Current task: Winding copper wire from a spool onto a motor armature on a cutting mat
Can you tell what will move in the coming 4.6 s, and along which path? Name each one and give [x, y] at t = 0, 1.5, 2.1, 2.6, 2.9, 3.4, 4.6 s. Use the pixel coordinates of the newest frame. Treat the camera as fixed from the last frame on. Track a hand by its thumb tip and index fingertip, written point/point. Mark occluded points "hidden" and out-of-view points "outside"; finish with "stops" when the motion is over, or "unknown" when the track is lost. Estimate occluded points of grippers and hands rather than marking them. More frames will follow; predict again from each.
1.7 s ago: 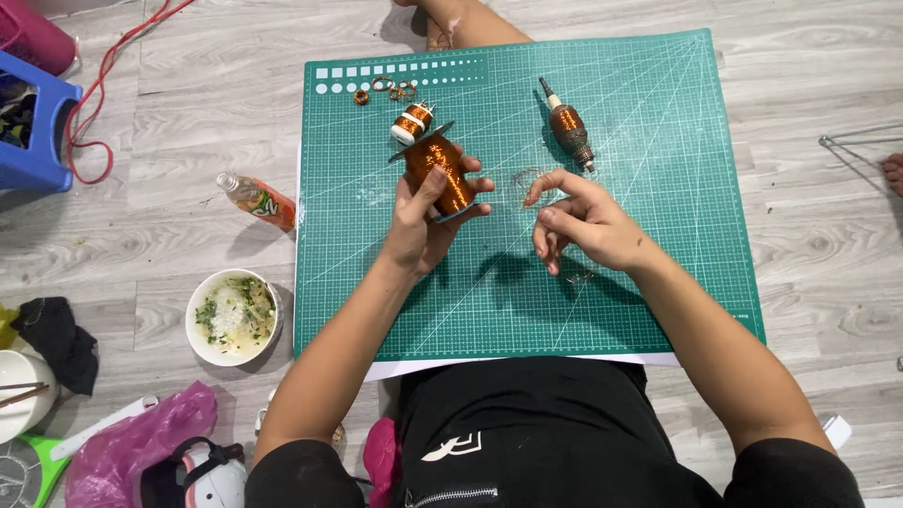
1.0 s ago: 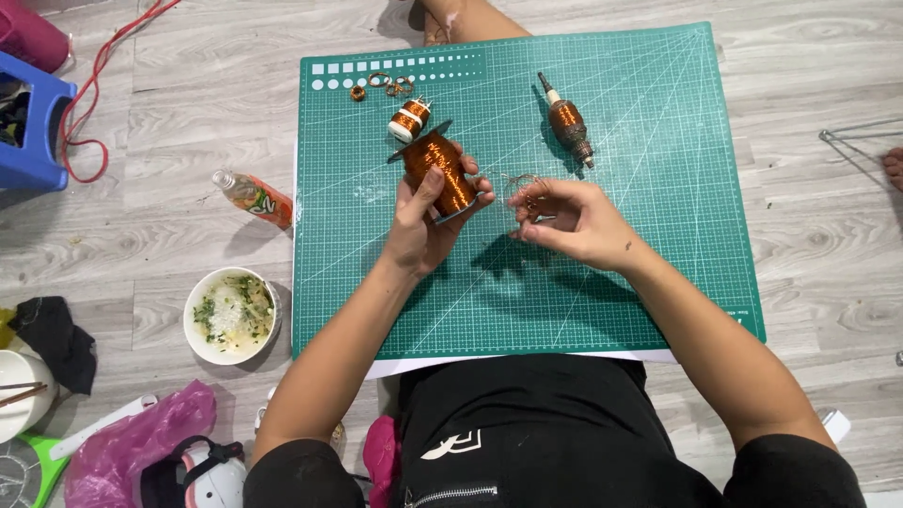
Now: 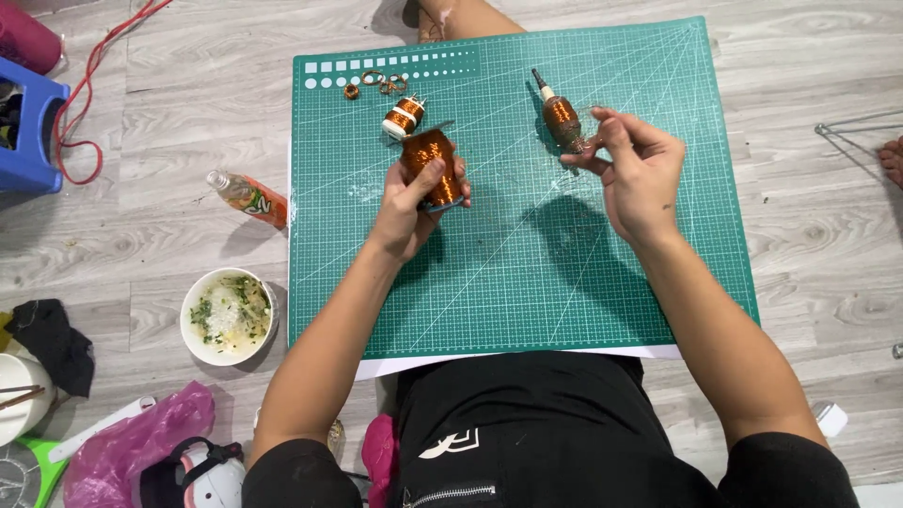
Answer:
large blue spool of copper wire: [432, 168] [387, 143] [337, 127] [321, 129] [351, 140] [408, 171] [446, 189]
loose tangle of thin copper wire: [576, 152] [560, 175] [549, 189] [537, 196] [537, 196] [537, 196] [509, 207]
left hand: [439, 160]/[450, 146] [391, 131]/[403, 126] [344, 119]/[355, 109] [332, 118]/[335, 104] [366, 138]/[368, 116] [431, 192]/[436, 148] [476, 212]/[469, 194]
right hand: [610, 116]/[597, 108] [581, 163]/[576, 141] [831, 75]/[877, 46] outside [784, 80]/[770, 68] [562, 190]/[557, 162] [523, 197]/[515, 200]

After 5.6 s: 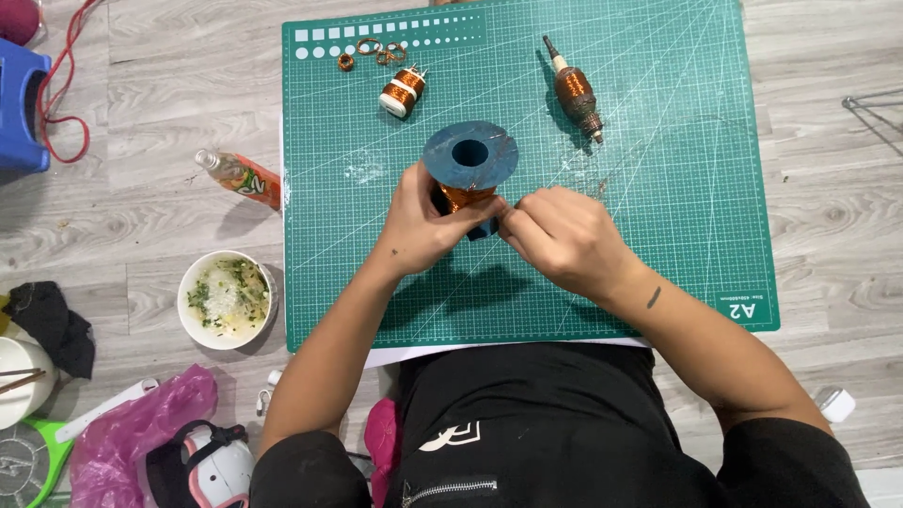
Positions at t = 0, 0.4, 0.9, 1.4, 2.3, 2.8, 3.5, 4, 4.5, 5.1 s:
large blue spool of copper wire: [470, 175] [449, 183] [452, 201] [453, 203] [455, 184] [462, 193] [463, 190] [464, 183] [455, 175] [450, 168]
loose tangle of thin copper wire: [578, 176] hidden hidden hidden hidden hidden [585, 159] [613, 164] [624, 173] hidden
left hand: [495, 206]/[487, 175] [490, 217]/[484, 188] [486, 246]/[475, 224] [484, 246]/[474, 223] [484, 217]/[487, 184] [494, 225]/[483, 213] [474, 200]/[494, 167] [482, 196]/[496, 157] [459, 166]/[484, 146] [478, 190]/[479, 156]
right hand: [505, 205]/[517, 221] [514, 204]/[512, 188] [513, 218]/[510, 200] [509, 226]/[508, 205] [514, 206]/[509, 198] [510, 204]/[508, 199] [530, 168]/[527, 182] [536, 166]/[534, 181] [530, 172]/[530, 187] [512, 200]/[517, 177]

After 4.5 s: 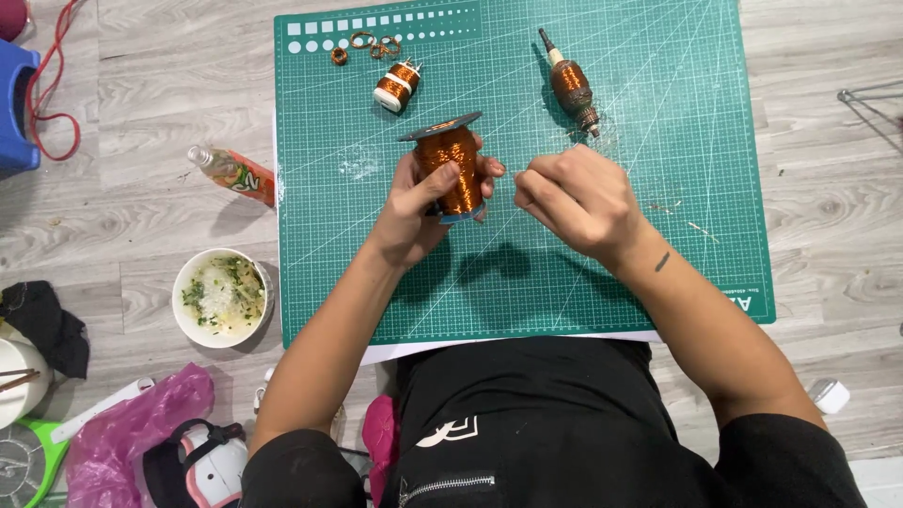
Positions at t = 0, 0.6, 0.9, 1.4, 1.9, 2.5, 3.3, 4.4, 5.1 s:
large blue spool of copper wire: [450, 171] [446, 164] [470, 173] [463, 168] [457, 168] [430, 153] [454, 157] [446, 141] [490, 202]
loose tangle of thin copper wire: [621, 167] hidden hidden hidden hidden [581, 154] [606, 153] [625, 141] [633, 134]
left hand: [454, 161]/[479, 141] [473, 186]/[474, 151] [489, 213]/[487, 169] [482, 205]/[478, 157] [476, 197]/[475, 164] [452, 170]/[450, 151] [468, 189]/[469, 151] [468, 169]/[443, 132] [472, 209]/[491, 174]
right hand: [526, 167]/[526, 182] [507, 195]/[513, 172] [503, 192]/[506, 181] [498, 190]/[501, 168] [505, 198]/[499, 162] [506, 210]/[488, 167] [502, 179]/[500, 155] [500, 172]/[494, 166] [524, 155]/[521, 162]

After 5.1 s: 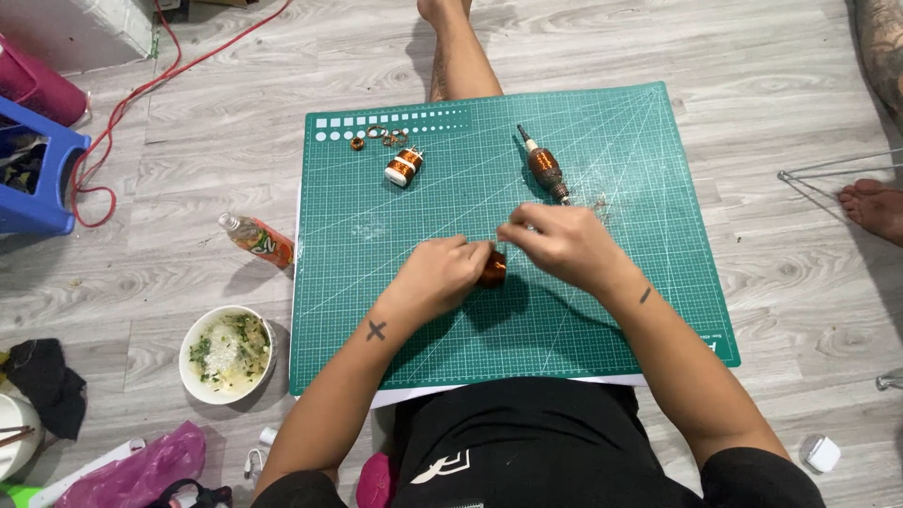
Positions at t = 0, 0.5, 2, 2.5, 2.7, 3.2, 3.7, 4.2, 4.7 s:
large blue spool of copper wire: [484, 265] [484, 265] [363, 208] [439, 237] [459, 249] [465, 259] [450, 245] [450, 237] [443, 226]
loose tangle of thin copper wire: [595, 212] [596, 212] [521, 254] [533, 269] [546, 266] [549, 244] [536, 239] [523, 248] [538, 233]
left hand: [468, 272]/[485, 242] [486, 282]/[494, 233] [335, 220]/[395, 182] [410, 230]/[470, 218] [436, 249]/[489, 236] [455, 253]/[496, 247] [432, 230]/[483, 230] [426, 218]/[481, 221] [424, 209]/[469, 210]
right hand: [511, 226]/[509, 231] [514, 226]/[514, 228] [596, 240]/[575, 227] [573, 217]/[549, 209] [572, 215]/[551, 210] [605, 168]/[595, 163] [559, 197]/[553, 193] [526, 240]/[532, 229] [606, 182]/[600, 201]

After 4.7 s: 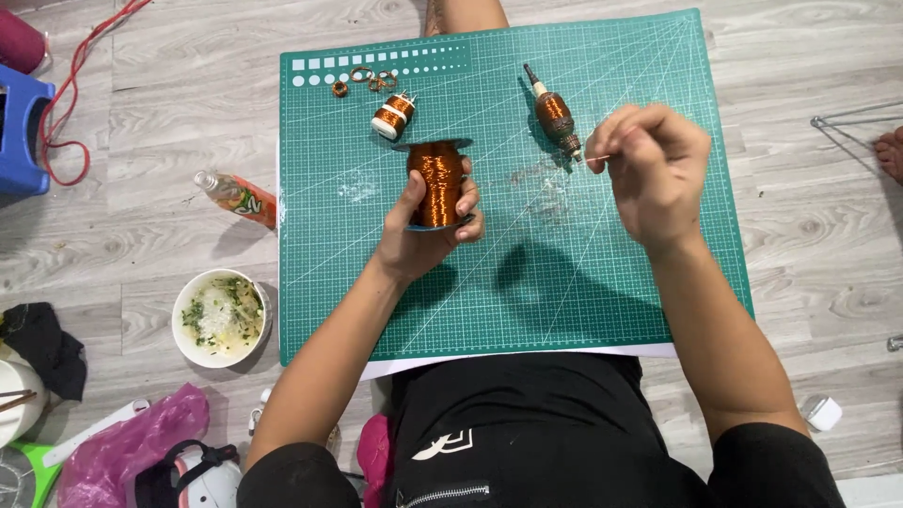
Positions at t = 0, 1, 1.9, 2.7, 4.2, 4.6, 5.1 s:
large blue spool of copper wire: [435, 185] [435, 178] [437, 178] [440, 180] [443, 184] [421, 170] [414, 169]
loose tangle of thin copper wire: [545, 190] [542, 192] [536, 192] [521, 204] [528, 196] [529, 177] [522, 174]
left hand: [412, 166]/[465, 165] [422, 166]/[466, 160] [418, 158]/[465, 158] [422, 159]/[471, 164] [425, 164]/[471, 165] [393, 155]/[446, 152] [395, 161]/[443, 149]
right hand: [627, 128]/[618, 151] [651, 128]/[624, 111] [553, 166]/[554, 173] [569, 159]/[570, 167] [564, 176]/[553, 145] [522, 171]/[529, 130] [538, 163]/[542, 92]

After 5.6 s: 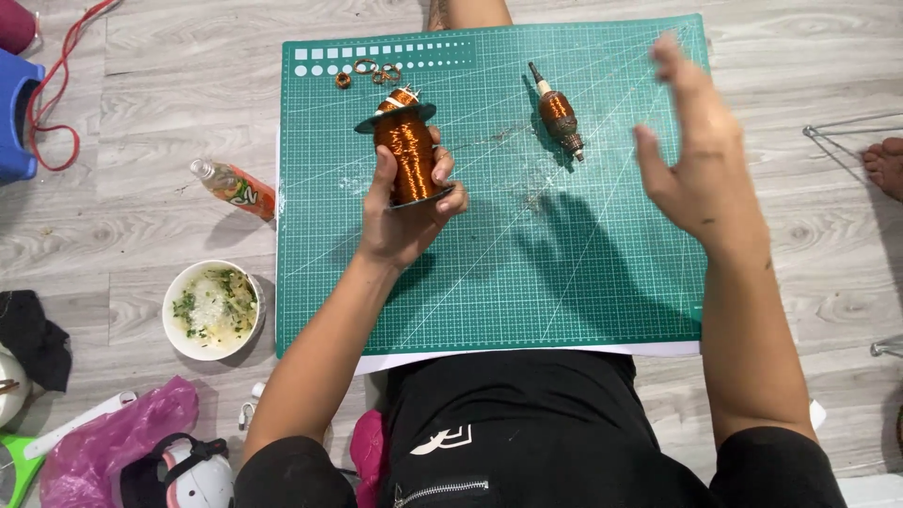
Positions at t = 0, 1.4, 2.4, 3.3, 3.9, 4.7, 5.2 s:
large blue spool of copper wire: [406, 155] [427, 185] [316, 154] [336, 188] [446, 205] [475, 195] [459, 182]
loose tangle of thin copper wire: [532, 176] [531, 195] [551, 202] [730, 178] [650, 133] stops
left hand: [384, 150]/[436, 135] [413, 179]/[466, 148] [264, 156]/[343, 129] [353, 198]/[353, 151] [466, 236]/[459, 200] [491, 227]/[484, 202] [482, 202]/[486, 167]
right hand: [639, 129]/[653, 48] [464, 75]/[449, 59] [547, 241]/[550, 250] [754, 163]/[759, 168] [781, 230]/[791, 144] [530, 214]/[546, 188] [554, 178]/[553, 173]

